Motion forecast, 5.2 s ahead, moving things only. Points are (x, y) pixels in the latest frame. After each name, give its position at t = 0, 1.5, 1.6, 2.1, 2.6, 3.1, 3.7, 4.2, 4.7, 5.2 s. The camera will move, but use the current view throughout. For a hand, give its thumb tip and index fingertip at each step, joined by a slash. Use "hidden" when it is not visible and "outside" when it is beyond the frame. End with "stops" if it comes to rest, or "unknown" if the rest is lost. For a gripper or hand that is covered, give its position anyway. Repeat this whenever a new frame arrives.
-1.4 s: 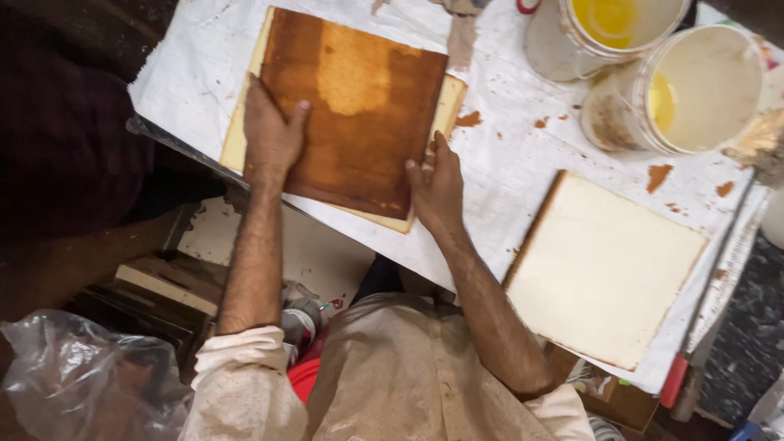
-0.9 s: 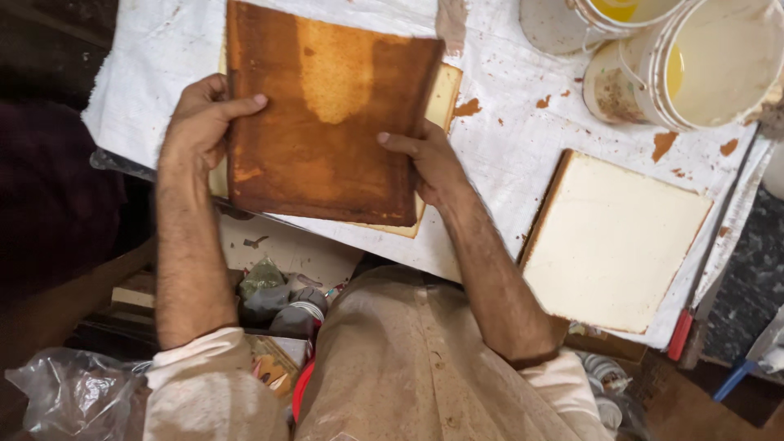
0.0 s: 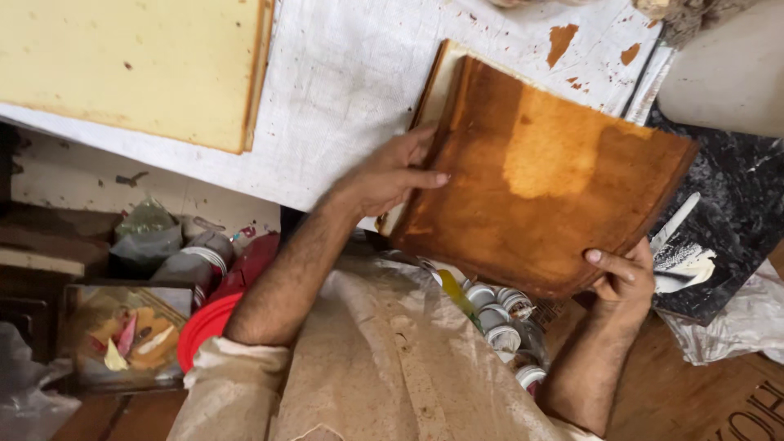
brown square cake sheet: (533, 181) (503, 157) (504, 158) (504, 158) (505, 174) (495, 176) (416, 162) (450, 169) (453, 131) (468, 148)
left hand: (441, 182)/(431, 126) (412, 217)/(382, 162) (427, 187)/(403, 125) (433, 75)/(442, 32) (433, 211)/(404, 155) (438, 281)/(468, 225) (378, 236)/(313, 215) (381, 164)/(342, 96) (338, 84)/(351, 23) (342, 188)/(336, 123)
right hand: (592, 255)/(608, 205) (535, 241)/(569, 228) (527, 206)/(565, 171) (449, 132)/(488, 75) (528, 211)/(586, 186) (562, 271)/(571, 234) (556, 180)/(554, 160) (518, 254)/(524, 240) (380, 117)/(425, 49) (364, 157)/(403, 107)

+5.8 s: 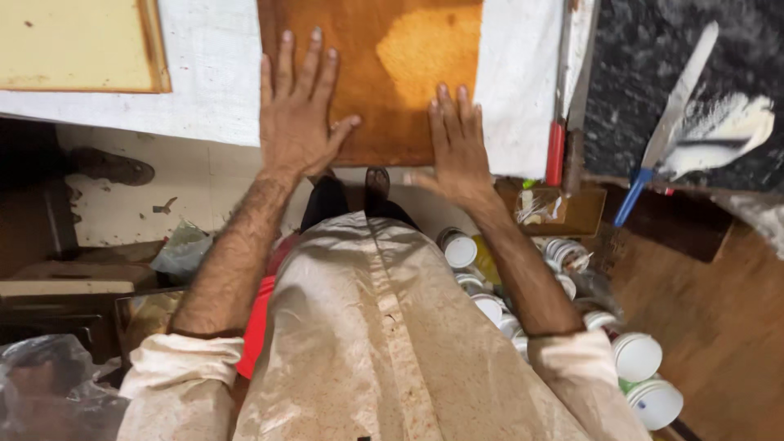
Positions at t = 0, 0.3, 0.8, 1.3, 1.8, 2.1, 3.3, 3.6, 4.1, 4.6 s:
brown square cake sheet: (370, 64) (357, 61) (352, 58) (362, 40) (348, 48) (354, 54) (367, 42) (365, 40) (353, 28) (352, 47)
long wooden-handled knife: (579, 86) (579, 86) (579, 86) (579, 86) (579, 86) (579, 86) (579, 86) (579, 86) (576, 71) (542, 70)
left hand: (362, 114)/(331, 47) (380, 117)/(358, 56) (401, 179)/(396, 100) (453, 144)/(448, 60) outside outside outside outside (479, 7)/outside (482, 107)/(465, 30)
right hand: (409, 179)/(437, 99) (379, 172)/(392, 105) (460, 131)/(477, 88) (482, 118)/(483, 71) (495, 117)/(514, 72) (485, 76)/(507, 46) outside (368, 69)/(384, 14) (554, 166)/(584, 132) (530, 159)/(544, 129)

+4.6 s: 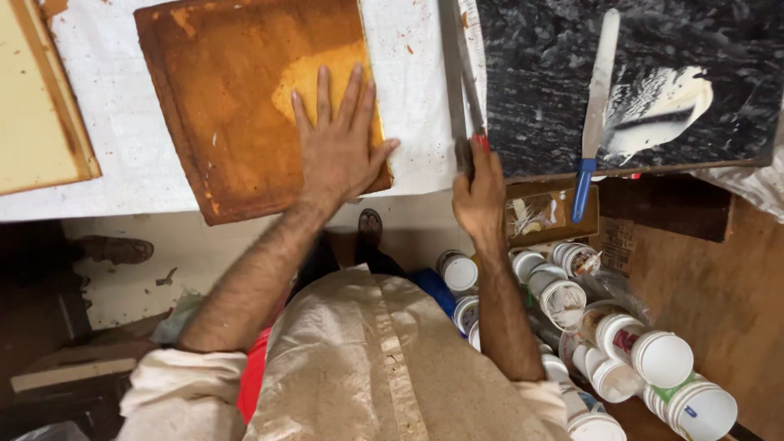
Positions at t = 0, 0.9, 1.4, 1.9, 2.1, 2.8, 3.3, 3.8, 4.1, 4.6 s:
long red-handled knife: (470, 83) (418, 121) (388, 132) (390, 150) (390, 154) (384, 126) (388, 144) (434, 127) (425, 108) (406, 96)
long wooden-handled knife: (454, 92) (440, 83) stops
left hand: (398, 137)/(368, 74) (372, 70)/(357, 24) (364, 73)/(354, 45) (364, 72)/(351, 64) (362, 75)/(343, 75) (359, 72)/(337, 80) (365, 71)/(356, 38) (164, 212)/(181, 222) (158, 200)/(208, 205) (182, 144)/(239, 136)
right hand: (467, 173)/(475, 144) (425, 221)/(437, 192) (394, 222)/(405, 194) (398, 232)/(407, 203) (398, 239)/(409, 211) (398, 224)/(407, 199) (396, 223)/(406, 196) (427, 212)/(433, 206) (422, 200)/(430, 199) (415, 187)/(425, 200)

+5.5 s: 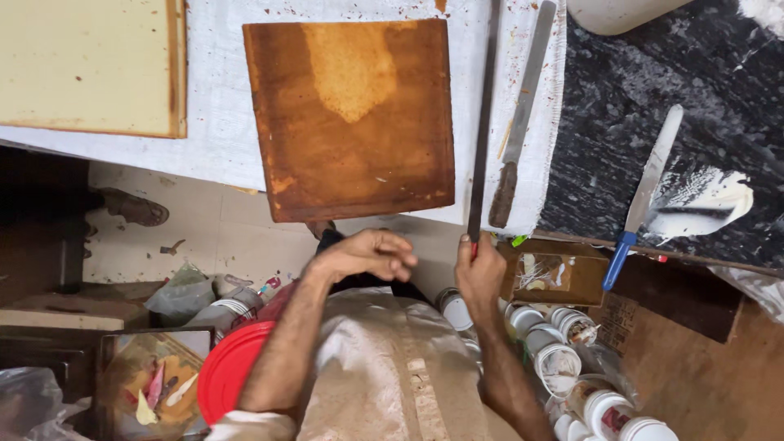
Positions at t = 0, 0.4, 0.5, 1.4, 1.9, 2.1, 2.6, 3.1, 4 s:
long red-handled knife: (484, 141) (453, 150) (451, 158) (444, 181) (442, 164) (442, 180) (443, 159) (439, 160) (484, 175)
thin cake crust strip: hidden hidden hidden hidden hidden hidden hidden (445, 141) (489, 137)
left hand: (400, 260)/(408, 248) (438, 120)/(441, 79) (445, 116)/(445, 75) (443, 117)/(438, 77) (439, 127)/(436, 86) (442, 127)/(439, 84) (442, 129)/(439, 90) (446, 129)/(441, 88) (478, 144)/(463, 94)
right hand: (464, 238)/(469, 243) (447, 241)/(456, 245) (443, 240)/(452, 244) (443, 255)/(451, 257) (440, 244)/(451, 237) (438, 244)/(447, 243) (441, 232)/(449, 231) (442, 238)/(448, 239) (472, 244)/(474, 243)

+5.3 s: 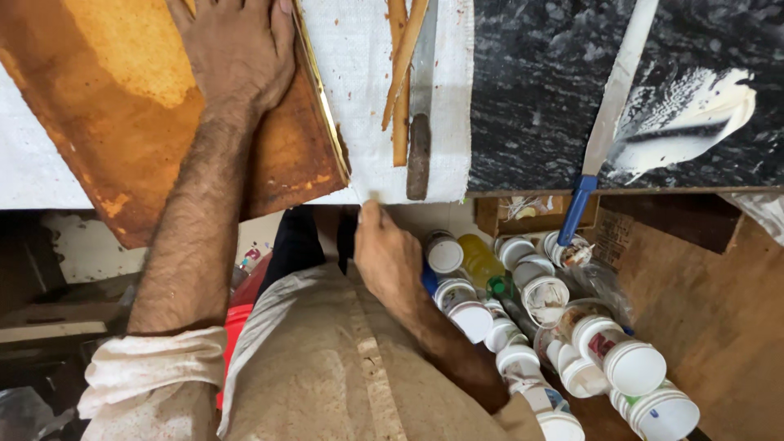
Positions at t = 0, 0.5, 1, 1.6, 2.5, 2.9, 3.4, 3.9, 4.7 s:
brown square cake sheet: (165, 98) (165, 98) (165, 98) (171, 94) (157, 164) (134, 130) (124, 107) stops
long red-handled knife: (333, 129) (326, 115) (339, 138) (357, 99) (356, 98) (365, 119) (328, 91) (294, 110) (298, 123)
right hand: (356, 205)/(366, 188) (359, 220)/(367, 197) (377, 227)/(381, 223) (381, 202)/(385, 202) (369, 207)/(365, 216) (371, 214)/(374, 222) (343, 219)/(354, 217) (323, 228)/(334, 228) (324, 230)/(337, 225)

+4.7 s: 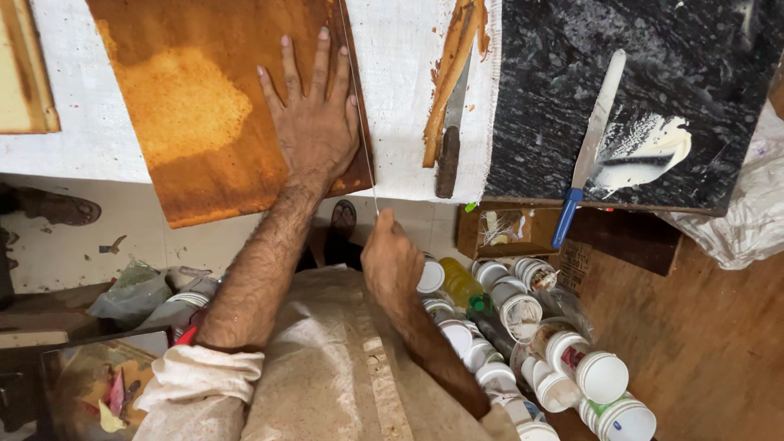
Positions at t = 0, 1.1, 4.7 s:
long red-handled knife: (364, 129) (362, 134) (353, 107)

